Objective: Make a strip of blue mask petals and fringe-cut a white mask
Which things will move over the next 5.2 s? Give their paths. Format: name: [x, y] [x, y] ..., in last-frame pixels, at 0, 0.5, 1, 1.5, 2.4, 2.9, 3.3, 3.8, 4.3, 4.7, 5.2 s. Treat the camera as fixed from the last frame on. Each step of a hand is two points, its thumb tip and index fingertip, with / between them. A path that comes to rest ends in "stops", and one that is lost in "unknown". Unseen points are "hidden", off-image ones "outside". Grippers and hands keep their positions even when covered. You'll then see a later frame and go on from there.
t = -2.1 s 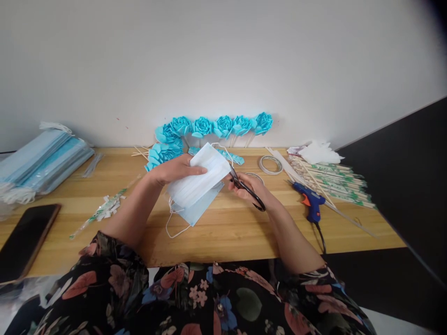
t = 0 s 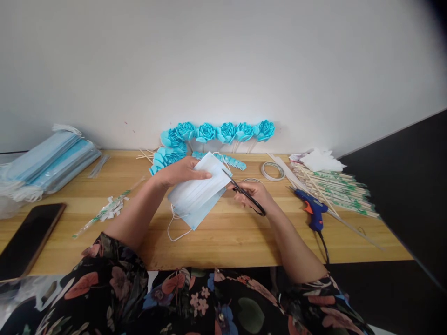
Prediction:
white pleated face mask: [200, 184] [200, 188] [201, 189] [203, 192] [202, 192] [202, 191] [201, 192] [202, 193] [204, 198] stops

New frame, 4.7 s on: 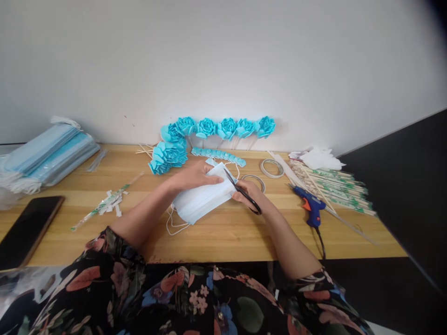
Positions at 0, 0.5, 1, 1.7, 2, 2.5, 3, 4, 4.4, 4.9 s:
white pleated face mask: [204, 194] [203, 193] [204, 193] [203, 191] [203, 191] [205, 194] [205, 195] [211, 186] [213, 163] [223, 168]
black-handled scissors: [240, 190] [239, 190] [239, 189] [240, 187] [241, 189] [240, 190] [240, 190] [247, 185] [245, 184] [255, 178]
left hand: [224, 182]/[216, 184] [223, 182]/[215, 185] [223, 182]/[214, 185] [222, 172]/[212, 183] [222, 173]/[212, 184] [228, 180]/[210, 185] [228, 181]/[210, 186] [217, 169]/[212, 175] [208, 148]/[204, 153] [222, 159]/[219, 162]
right hand: [229, 195]/[228, 193] [227, 195]/[236, 195] [226, 196]/[237, 197] [227, 193]/[233, 196] [230, 196]/[234, 196] [228, 195]/[235, 195] [226, 195]/[236, 196] [243, 182]/[241, 193] [240, 188]/[228, 178] [238, 177]/[242, 161]

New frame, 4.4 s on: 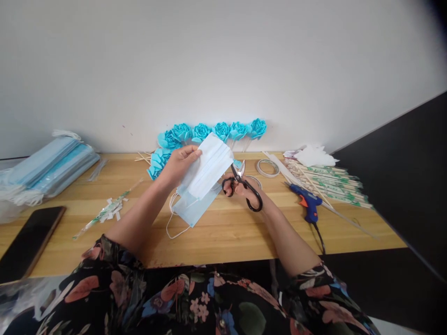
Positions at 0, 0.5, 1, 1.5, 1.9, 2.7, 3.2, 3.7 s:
white pleated face mask: [208, 166] [218, 170] [229, 177] [220, 185] [213, 185] [189, 195] [201, 214] [208, 161]
black-handled scissors: [240, 184] [249, 177] [261, 188] [255, 197] [248, 197] [250, 207] [253, 220] [253, 220]
left hand: [202, 151]/[199, 157] [216, 161]/[214, 164] [217, 166]/[215, 167] [214, 187]/[214, 170] [203, 188]/[203, 174] [180, 194]/[187, 187] [207, 209]/[202, 211] [182, 178]/[189, 173]
right hand: [235, 188]/[224, 180] [232, 177]/[237, 162] [241, 186]/[244, 179] [236, 193]/[240, 183] [230, 195]/[234, 188] [248, 210]/[243, 197] [207, 209]/[199, 187] [216, 170]/[216, 165]

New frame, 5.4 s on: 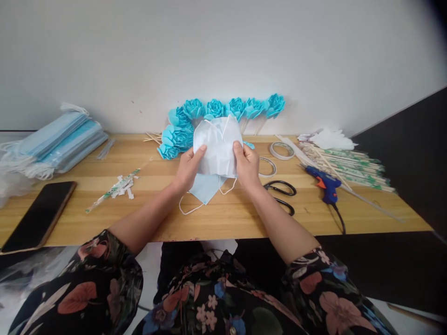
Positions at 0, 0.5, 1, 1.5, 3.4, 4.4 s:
white pleated face mask: [218, 146] [217, 148] [210, 161] [214, 182] [213, 143] [197, 134]
right hand: [235, 142]/[243, 159] [238, 140]/[246, 158] [220, 152]/[221, 156] [237, 141]/[232, 149] [232, 144]/[222, 145] [255, 171]/[247, 160]

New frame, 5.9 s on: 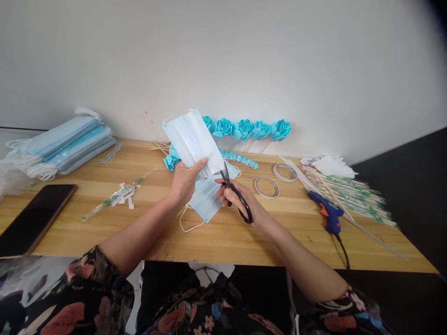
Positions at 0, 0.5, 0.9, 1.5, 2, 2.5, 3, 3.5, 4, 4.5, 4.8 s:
white pleated face mask: [194, 143] [197, 143] [198, 144] [199, 146] [198, 146] [199, 150] [199, 153] [198, 149] [198, 149] [202, 151] [203, 151]
left hand: [208, 158]/[205, 155] [210, 159]/[205, 153] [213, 161]/[207, 156] [213, 161]/[207, 154] [212, 162]/[206, 155] [208, 157]/[205, 151] [210, 163]/[206, 154] [215, 164]/[213, 161] [217, 166]/[214, 162] [218, 167]/[214, 170] [220, 171]/[217, 170]
right hand: [223, 189]/[215, 183] [225, 187]/[217, 180] [225, 189]/[218, 183] [225, 189]/[220, 187] [225, 188]/[220, 187] [225, 189]/[220, 186] [225, 192]/[219, 188] [223, 194]/[218, 189] [224, 192]/[218, 187] [225, 192]/[223, 172] [224, 192]/[222, 175]

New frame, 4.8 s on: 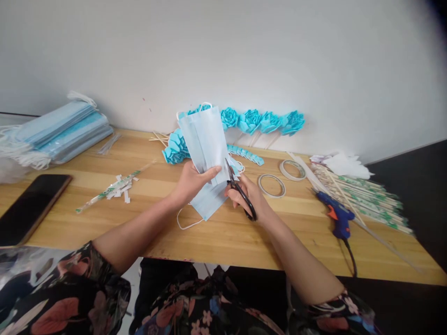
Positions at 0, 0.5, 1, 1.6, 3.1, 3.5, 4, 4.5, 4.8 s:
white pleated face mask: [204, 144] [205, 149] [205, 149] [206, 151] [203, 153] [207, 154] [213, 161] stops
right hand: [224, 190]/[224, 171] [226, 189]/[229, 192] [227, 187]/[233, 200] [229, 186]/[237, 199] [226, 191]/[233, 198] [225, 190]/[233, 197] [227, 189]/[230, 195] [229, 186]/[234, 198] [228, 187]/[234, 199]

